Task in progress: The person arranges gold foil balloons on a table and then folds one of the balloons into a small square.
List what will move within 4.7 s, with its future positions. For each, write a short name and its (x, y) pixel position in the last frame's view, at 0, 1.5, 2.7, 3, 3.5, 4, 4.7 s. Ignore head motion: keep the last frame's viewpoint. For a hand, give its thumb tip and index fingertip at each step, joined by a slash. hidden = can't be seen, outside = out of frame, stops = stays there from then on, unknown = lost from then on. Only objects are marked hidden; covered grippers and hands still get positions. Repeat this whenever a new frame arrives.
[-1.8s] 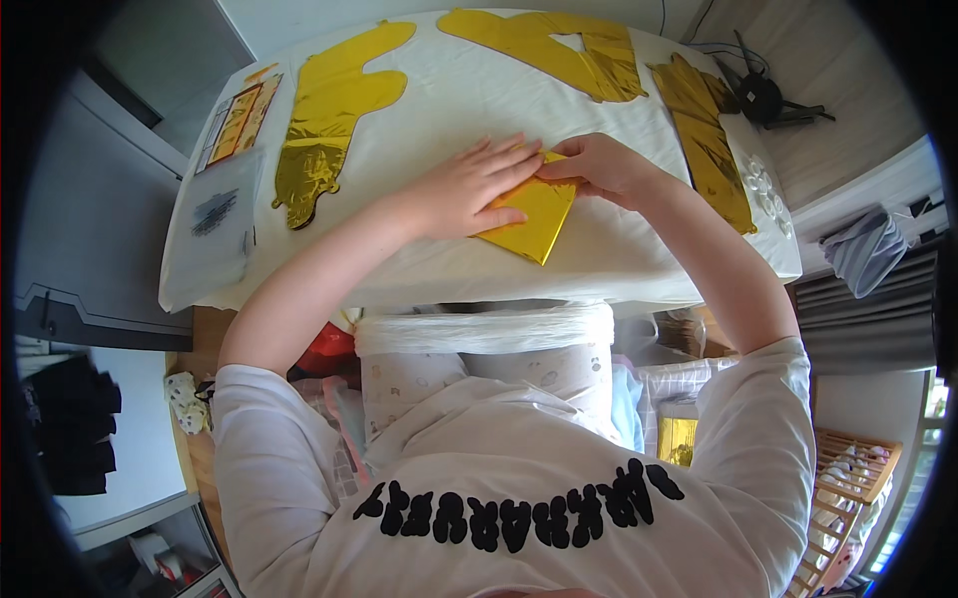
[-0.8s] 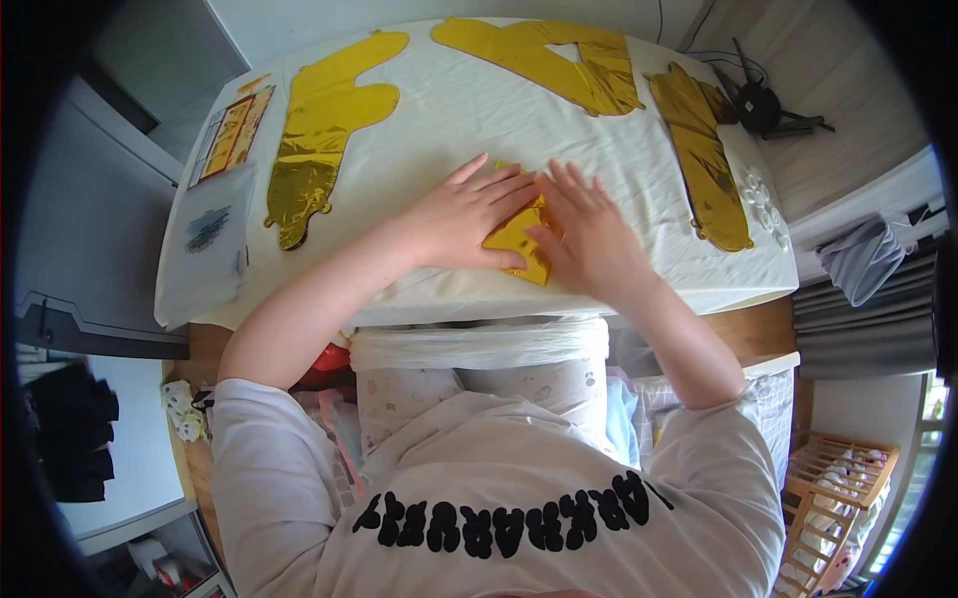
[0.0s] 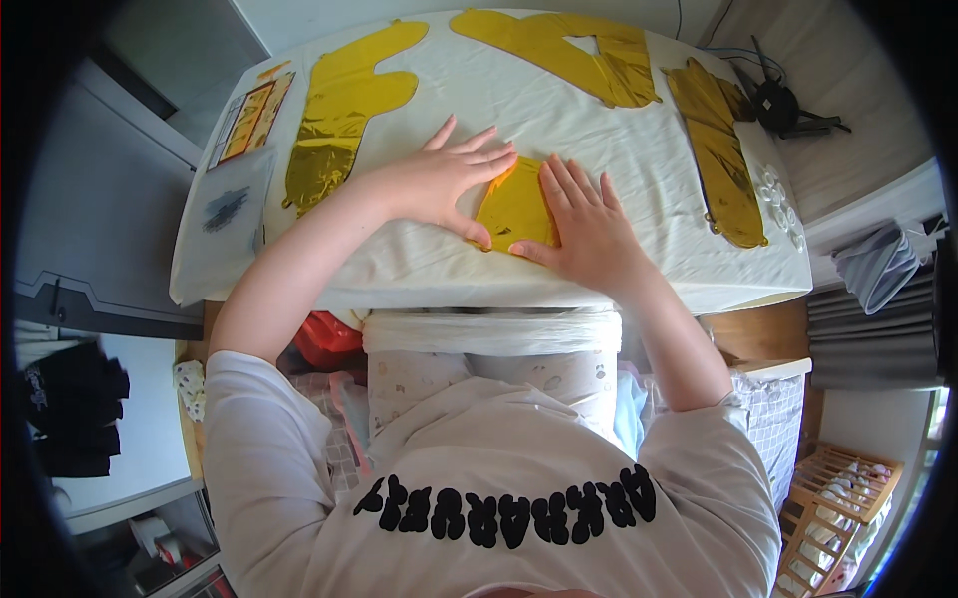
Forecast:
folded gold foil balloon: (521, 206) (527, 226) (527, 225) (528, 228) (528, 228) (527, 225) (525, 220)
right hand: (516, 246)/(554, 167) (530, 281)/(534, 269) (526, 276)/(535, 263) (524, 300)/(520, 276) (549, 324)/(507, 287) (573, 271)/(563, 233) (550, 280)/(550, 258)

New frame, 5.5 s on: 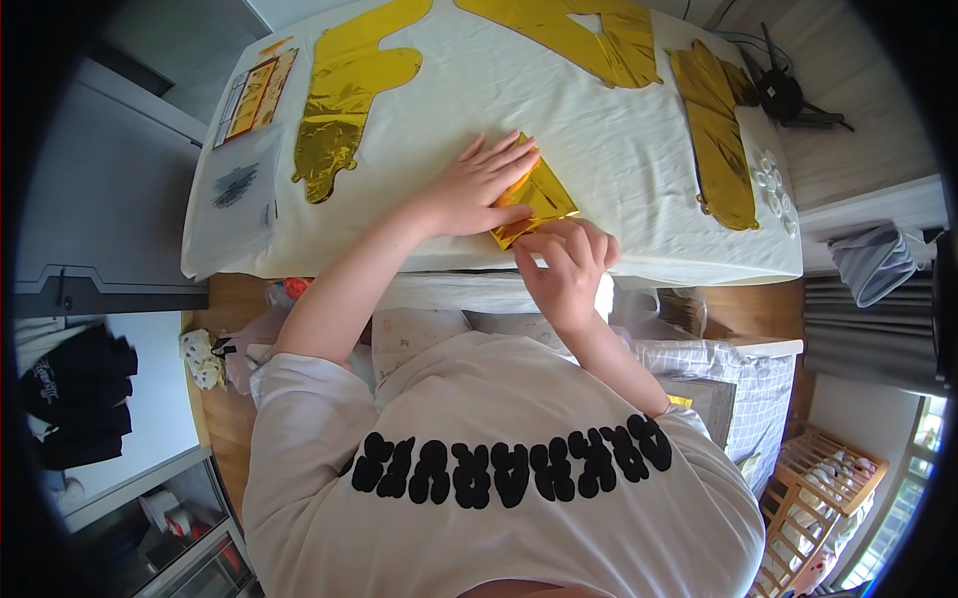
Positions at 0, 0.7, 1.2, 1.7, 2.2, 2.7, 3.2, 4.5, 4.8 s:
right hand: (523, 244)/(526, 241) (511, 260)/(523, 256) (528, 280)/(521, 252) (564, 242)/(559, 217) (489, 194)/(489, 133) (488, 195)/(492, 131) unknown

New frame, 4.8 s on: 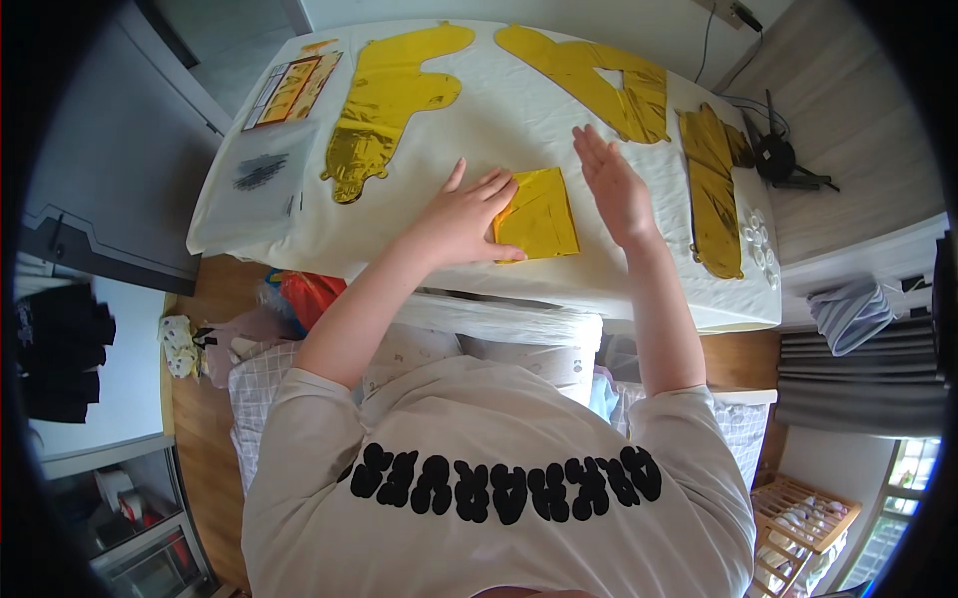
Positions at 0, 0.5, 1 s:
left hand: (518, 256)/(509, 179) (516, 262)/(520, 177) (504, 270)/(499, 168)
right hand: (612, 143)/(583, 128) (508, 239)/(524, 170) (504, 255)/(518, 178)

